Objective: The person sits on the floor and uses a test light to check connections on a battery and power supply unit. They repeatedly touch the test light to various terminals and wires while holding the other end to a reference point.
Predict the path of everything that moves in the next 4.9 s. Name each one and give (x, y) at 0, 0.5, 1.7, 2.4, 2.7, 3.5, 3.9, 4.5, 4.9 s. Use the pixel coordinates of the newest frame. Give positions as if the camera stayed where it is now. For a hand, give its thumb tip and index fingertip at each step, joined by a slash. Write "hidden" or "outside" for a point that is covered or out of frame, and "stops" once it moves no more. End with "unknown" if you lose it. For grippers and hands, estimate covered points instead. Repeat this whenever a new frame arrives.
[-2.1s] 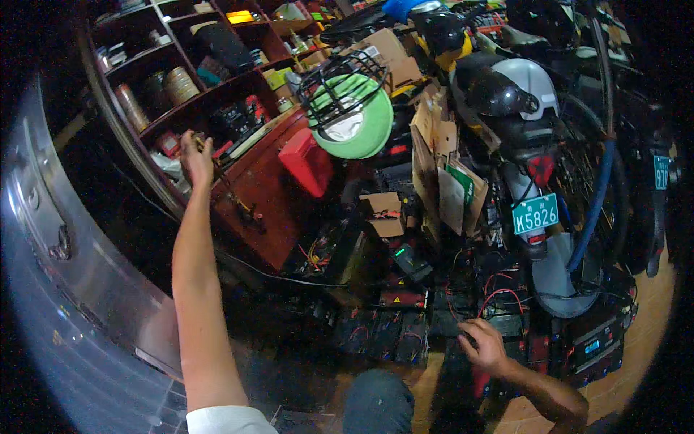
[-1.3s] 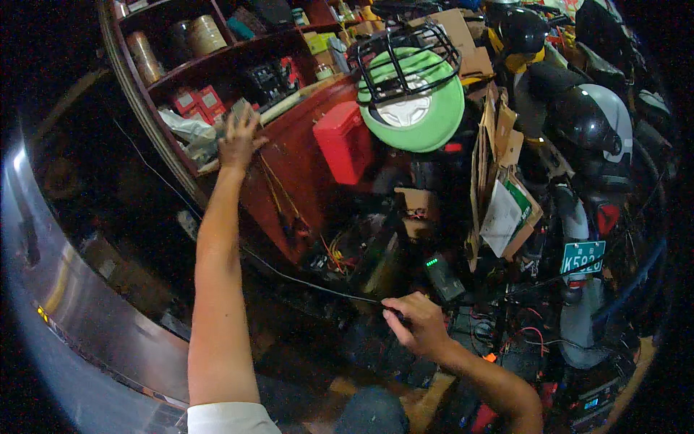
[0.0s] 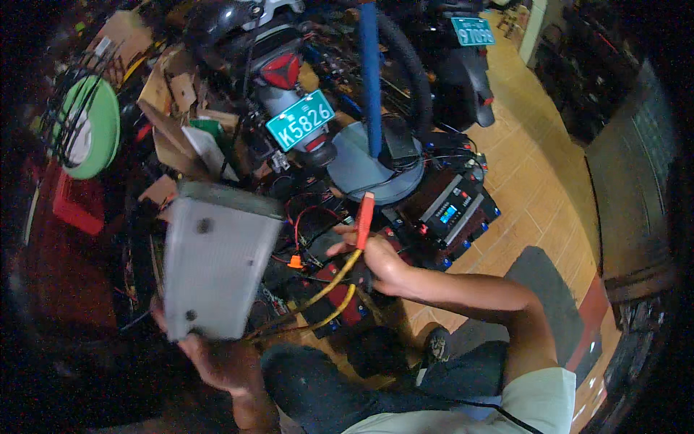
silver battery tester with yellow leads: (217, 260) (304, 258) (308, 286) (311, 295) (313, 294) (307, 292) (305, 292) (303, 297) (299, 290)
red alligator clamp: (364, 220) (388, 237) (378, 225) (380, 231) (379, 245) (379, 245) (378, 243) (372, 243) (372, 243)
black alligator clamp: (361, 276) (389, 280) hidden (392, 231) hidden hidden hidden (348, 264) (346, 266)
left hand: (186, 341)/(167, 309) (256, 303)/(274, 268) (309, 321)/(320, 303) (306, 320)/(318, 306) (308, 312)/(320, 304) (304, 308)/(314, 297) (302, 307)/(314, 297) (295, 318)/(313, 301) (296, 309)/(309, 299)
right hand: (344, 236)/(335, 231) (387, 227)/(375, 245) (363, 240)/(389, 228) (384, 244)/(393, 226) (386, 258)/(381, 237) (389, 256)/(381, 237) (385, 246)/(386, 245) (346, 273)/(343, 270) (339, 303)/(330, 276)

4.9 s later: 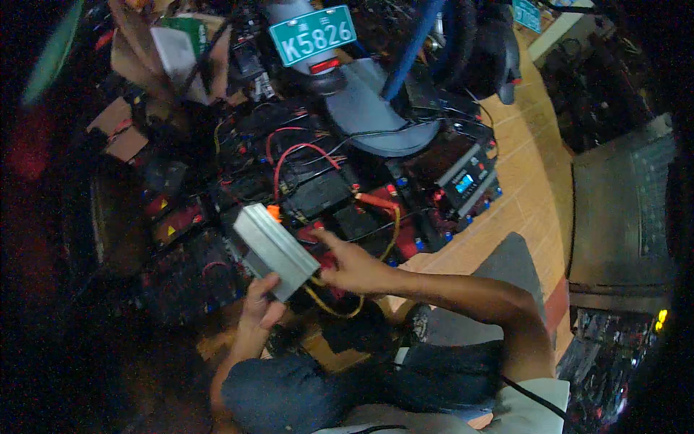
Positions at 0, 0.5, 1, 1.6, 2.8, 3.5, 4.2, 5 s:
silver battery tester with yellow leads: (273, 251) (256, 257) (264, 261) (272, 259) (267, 261) (266, 260) (275, 259) (275, 267)
black alligator clamp: (337, 226) (331, 228) (323, 221) stops
left hand: (270, 277)/(283, 262) (257, 275)/(274, 264) (278, 288)/(280, 272) (284, 283)/(294, 272) (278, 284)/(283, 275) (278, 285)/(280, 274) (294, 305)/(286, 280) (289, 299)/(289, 283)
right hand: (326, 272)/(315, 236) (332, 240)/(339, 214) (335, 217)/(345, 221) (334, 215)/(343, 210) (482, 171)/(484, 159) (483, 173)/(492, 162) (490, 153)/(480, 161) (492, 151)/(484, 159)

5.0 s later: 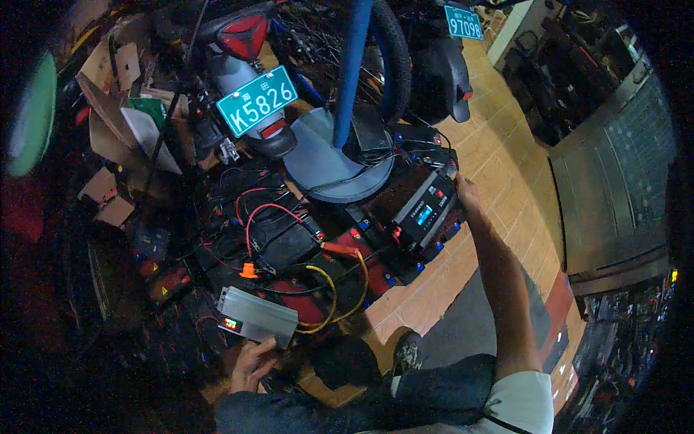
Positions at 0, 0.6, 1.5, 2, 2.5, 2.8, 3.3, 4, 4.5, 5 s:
left hand: (273, 344)/(273, 330) (268, 321)/(276, 313) stops
right hand: (456, 171)/(452, 181) (443, 172)/(440, 169) (360, 252)/(361, 241) (346, 241)/(357, 238) (343, 245)/(347, 247) (345, 244)/(351, 249) (346, 246)/(355, 255) (344, 248)/(352, 243) (343, 262)/(349, 238) (343, 266)/(347, 236)

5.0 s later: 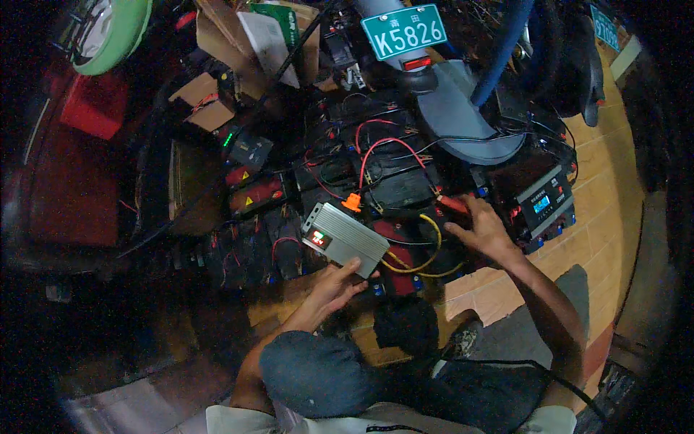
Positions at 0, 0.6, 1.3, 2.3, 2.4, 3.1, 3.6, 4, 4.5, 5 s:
silver battery tester with yellow leads: (346, 240) (340, 240) (338, 255) (345, 259) stops
left hand: (356, 260)/(364, 253) (351, 260)/(356, 254) (340, 278)/(343, 270) (351, 289)/(352, 289) (344, 285)/(341, 286) (159, 164)/(153, 161) (154, 158)/(152, 155) (191, 68)/(182, 77) (144, 92)/(145, 102) (149, 186)/(147, 191)
right hand: (449, 227)/(462, 198) (442, 229)/(457, 198) (448, 228)/(462, 194) (453, 226)/(465, 194) (455, 224)/(464, 192) (452, 212)/(456, 190) (450, 212)/(459, 187) (441, 196)/(436, 181) (459, 180)/(473, 188) (454, 188)/(462, 179)

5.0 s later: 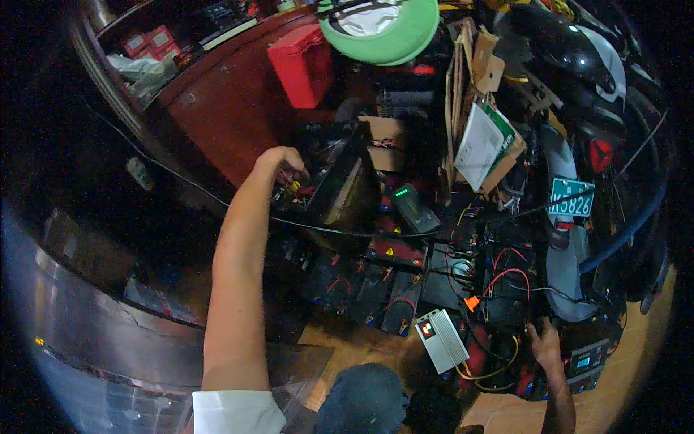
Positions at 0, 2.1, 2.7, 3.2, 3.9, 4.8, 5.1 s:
test light with red coiled lead: hidden (550, 289) (556, 345) (509, 366) (493, 389) (581, 376) (557, 352)
left hand: (305, 175)/(298, 177) (594, 272)/(608, 148) (548, 352)/(538, 366) (486, 382)/(488, 373) (462, 415)/(473, 406) (481, 296)/(483, 278) (466, 319)/(473, 306)
right hand: (534, 326)/(541, 322) (582, 299)/(596, 289) (539, 390)/(545, 361) (495, 399)/(514, 382) (492, 386)/(485, 388) (575, 381)/(583, 355) (550, 349)/(555, 340)

